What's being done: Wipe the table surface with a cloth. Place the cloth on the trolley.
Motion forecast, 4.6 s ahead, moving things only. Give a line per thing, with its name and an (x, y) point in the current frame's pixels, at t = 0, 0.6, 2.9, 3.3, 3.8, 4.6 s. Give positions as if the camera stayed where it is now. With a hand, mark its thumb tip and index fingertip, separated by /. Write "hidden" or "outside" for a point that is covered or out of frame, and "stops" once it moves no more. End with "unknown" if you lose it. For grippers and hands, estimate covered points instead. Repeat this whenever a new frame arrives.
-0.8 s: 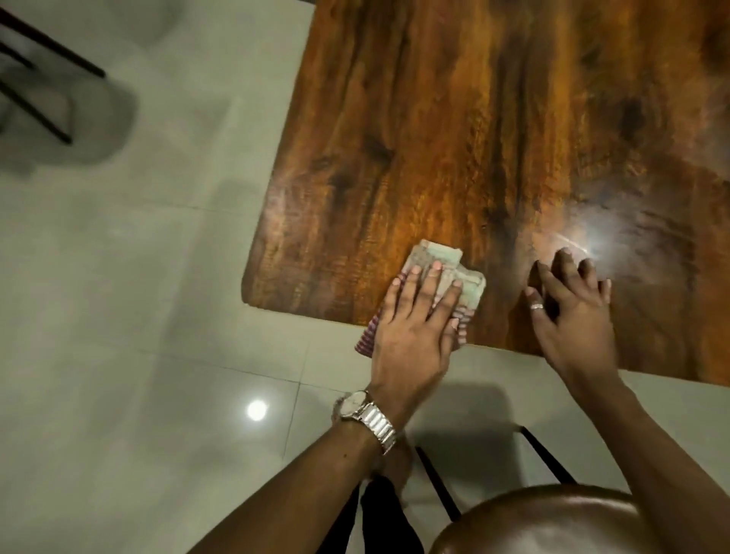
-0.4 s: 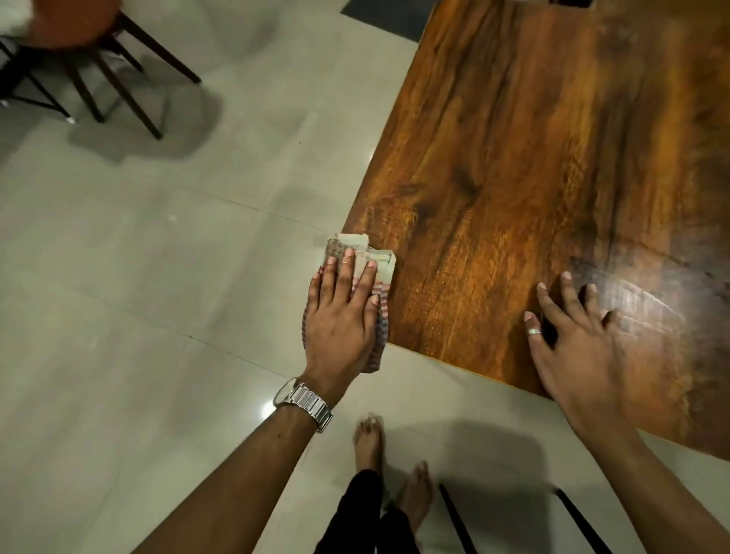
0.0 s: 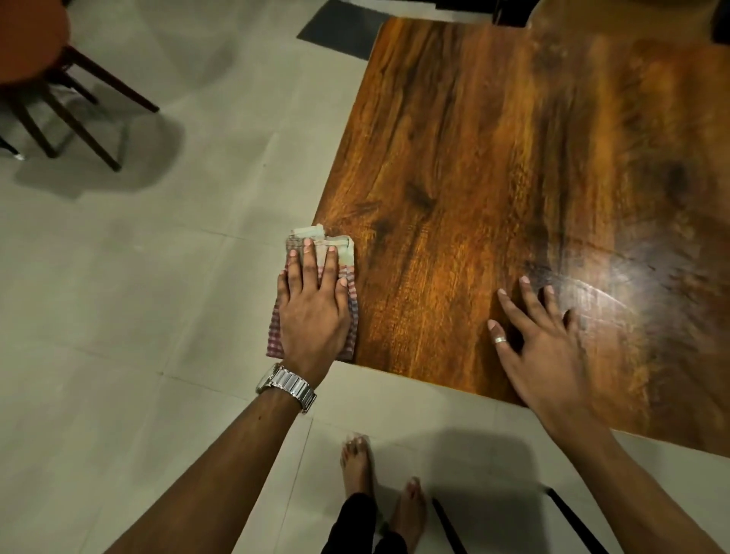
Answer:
red checkered cloth: (316, 291) (346, 208) (529, 178) (476, 285) (466, 278) outside
left hand: (340, 279)/(326, 246) (369, 198)/(356, 169) (564, 172)/(558, 148) (497, 279)/(506, 253) (448, 276)/(453, 280) outside
right hand: (495, 324)/(506, 288) (499, 252)/(515, 222) (487, 306)/(486, 267) (528, 292)/(533, 295) (494, 278)/(472, 263) outside

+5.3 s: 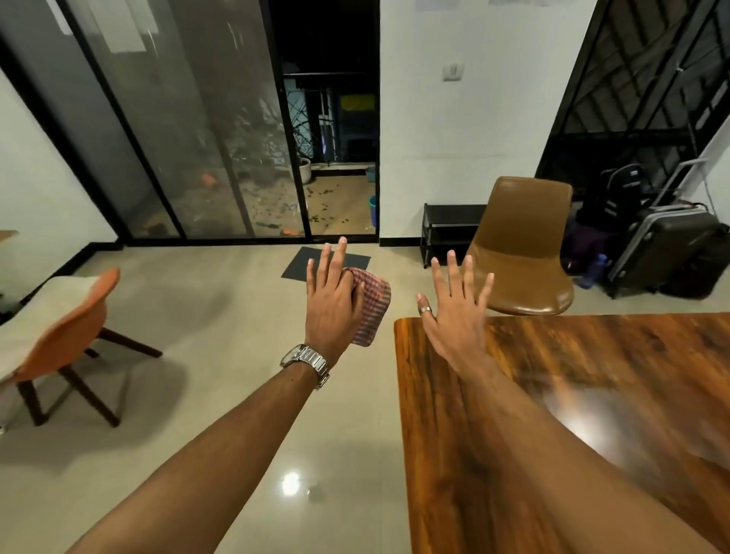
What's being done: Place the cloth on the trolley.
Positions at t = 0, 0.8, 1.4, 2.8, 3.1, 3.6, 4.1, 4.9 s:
red checkered cloth: (366, 305) (357, 206) (387, 177) (468, 149) (461, 159) (466, 161) (466, 182) (458, 217)
left hand: (361, 283)/(354, 284) (353, 190)/(352, 189) (384, 164)/(383, 164) (463, 138)/(464, 142) (457, 149)/(459, 153) (463, 156)/(465, 153) (460, 179)/(464, 174) (452, 216)/(455, 212)
right hand: (421, 292)/(438, 258) (402, 201)/(416, 179) (428, 172)/(443, 159) (514, 151)/(528, 144) (519, 174)/(535, 173) (491, 162)/(503, 158) (477, 180)/(480, 182) (464, 215)/(463, 214)

